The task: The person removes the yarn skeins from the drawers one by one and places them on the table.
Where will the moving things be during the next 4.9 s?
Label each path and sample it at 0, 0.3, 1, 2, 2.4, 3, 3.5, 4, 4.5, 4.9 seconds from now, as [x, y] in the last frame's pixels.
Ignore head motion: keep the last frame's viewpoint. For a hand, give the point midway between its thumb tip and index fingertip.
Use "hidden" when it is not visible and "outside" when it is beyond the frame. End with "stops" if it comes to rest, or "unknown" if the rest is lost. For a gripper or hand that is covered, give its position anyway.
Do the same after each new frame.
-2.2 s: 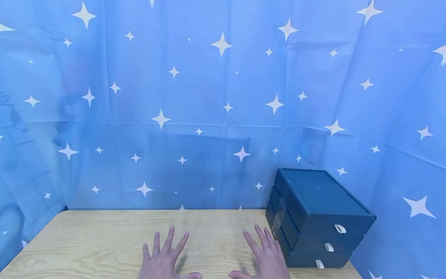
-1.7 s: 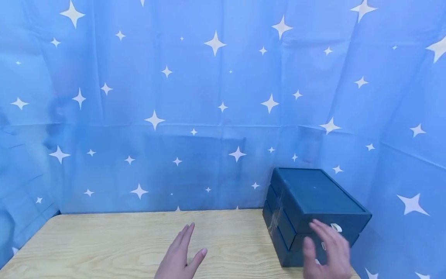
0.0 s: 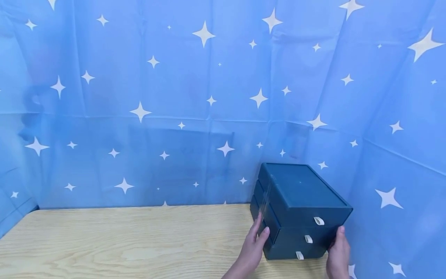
dark teal three-drawer cabinet: [299, 210] [299, 210] [292, 210] [265, 206] [248, 206] [217, 205] [195, 205] [189, 205] stops
teal top drawer with white tab: [316, 219] [316, 219] [307, 219] [274, 215] [252, 214] [219, 215] [196, 215] [191, 214] stops
teal middle drawer with white tab: [307, 237] [307, 238] [298, 238] [268, 233] [247, 233] [215, 235] [193, 235] [187, 234] stops
left hand: [269, 219] [274, 219] [266, 220] [236, 215] [216, 216] [185, 217] [163, 221] [156, 221] [156, 217] [149, 213]
right hand: [345, 234] [346, 228] [341, 225] [306, 219] [287, 220] [259, 218] [239, 216] [234, 215] [232, 208] [238, 190]

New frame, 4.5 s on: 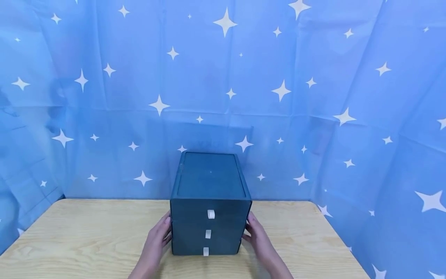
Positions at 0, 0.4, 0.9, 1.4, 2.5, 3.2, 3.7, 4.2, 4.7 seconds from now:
teal top drawer with white tab: [210, 212] [210, 212] [210, 212] [210, 212] [210, 228] [211, 248] [213, 264] stops
left hand: [176, 212] [170, 209] [214, 223] [218, 219] [216, 238] [216, 265] outside unknown
right hand: [252, 206] [259, 188] [252, 183] stops

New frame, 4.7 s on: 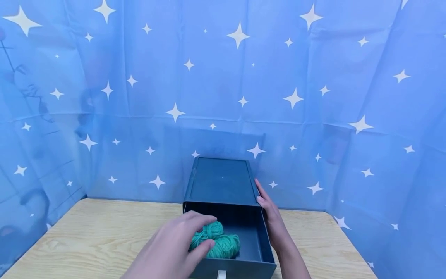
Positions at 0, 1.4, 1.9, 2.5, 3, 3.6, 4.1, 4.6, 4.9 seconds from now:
small green yarn skein with tied waist: [208, 232] [204, 238] [207, 223] [193, 202] [166, 204] [167, 207] [169, 216] [168, 225] [168, 230]
left hand: [223, 234] [217, 232] [218, 217] [196, 193] [165, 194] [170, 198] [173, 207] [173, 216] [173, 222]

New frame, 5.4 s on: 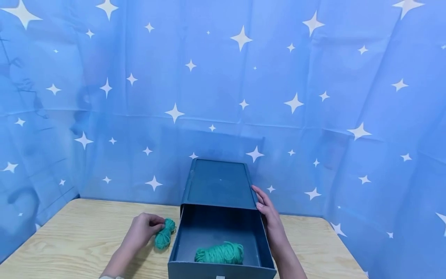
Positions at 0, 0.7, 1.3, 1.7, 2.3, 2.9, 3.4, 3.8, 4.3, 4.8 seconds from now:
long green yarn skein: [220, 254] [220, 254] [220, 254] [220, 254] [222, 255] [219, 241] [195, 218] [173, 198] [161, 203] [161, 206]
left hand: [170, 225] [173, 203] [223, 233] [233, 242] [235, 254] [229, 235] unknown

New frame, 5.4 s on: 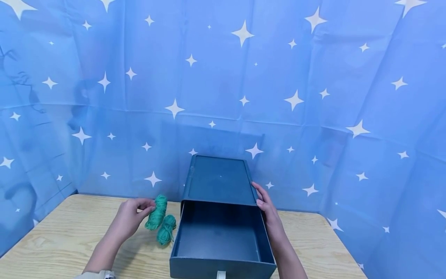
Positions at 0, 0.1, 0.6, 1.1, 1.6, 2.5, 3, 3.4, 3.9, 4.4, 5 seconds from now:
teal top drawer with white tab: [222, 269] [222, 269] [222, 269] [222, 269] [222, 269] [222, 269] [221, 270] [220, 270] [219, 264] [219, 245] [219, 219]
long green yarn skein: [156, 213] [156, 215] [155, 224] [155, 228] stops
left hand: [160, 207] [159, 209] [158, 219] [158, 222] [163, 206] [197, 248] outside outside [229, 278] [227, 256] [225, 228]

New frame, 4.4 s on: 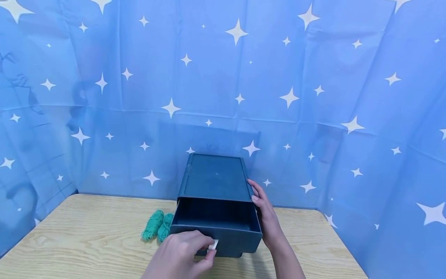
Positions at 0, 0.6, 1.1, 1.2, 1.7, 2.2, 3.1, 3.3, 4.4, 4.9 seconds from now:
teal top drawer with white tab: [215, 240] [215, 216] [215, 212] stops
teal middle drawer with white tab: hidden [213, 233] [213, 233] [213, 233] [213, 233] [213, 232] [213, 231] [213, 234] [211, 256] [212, 264]
left hand: [221, 251] [220, 224] [220, 218] [220, 218] [221, 220] [219, 238] [215, 241] [215, 242] [215, 268] unknown
right hand: [256, 188] [256, 187] [257, 186] [257, 186] [253, 190] [253, 191] [248, 193] stops

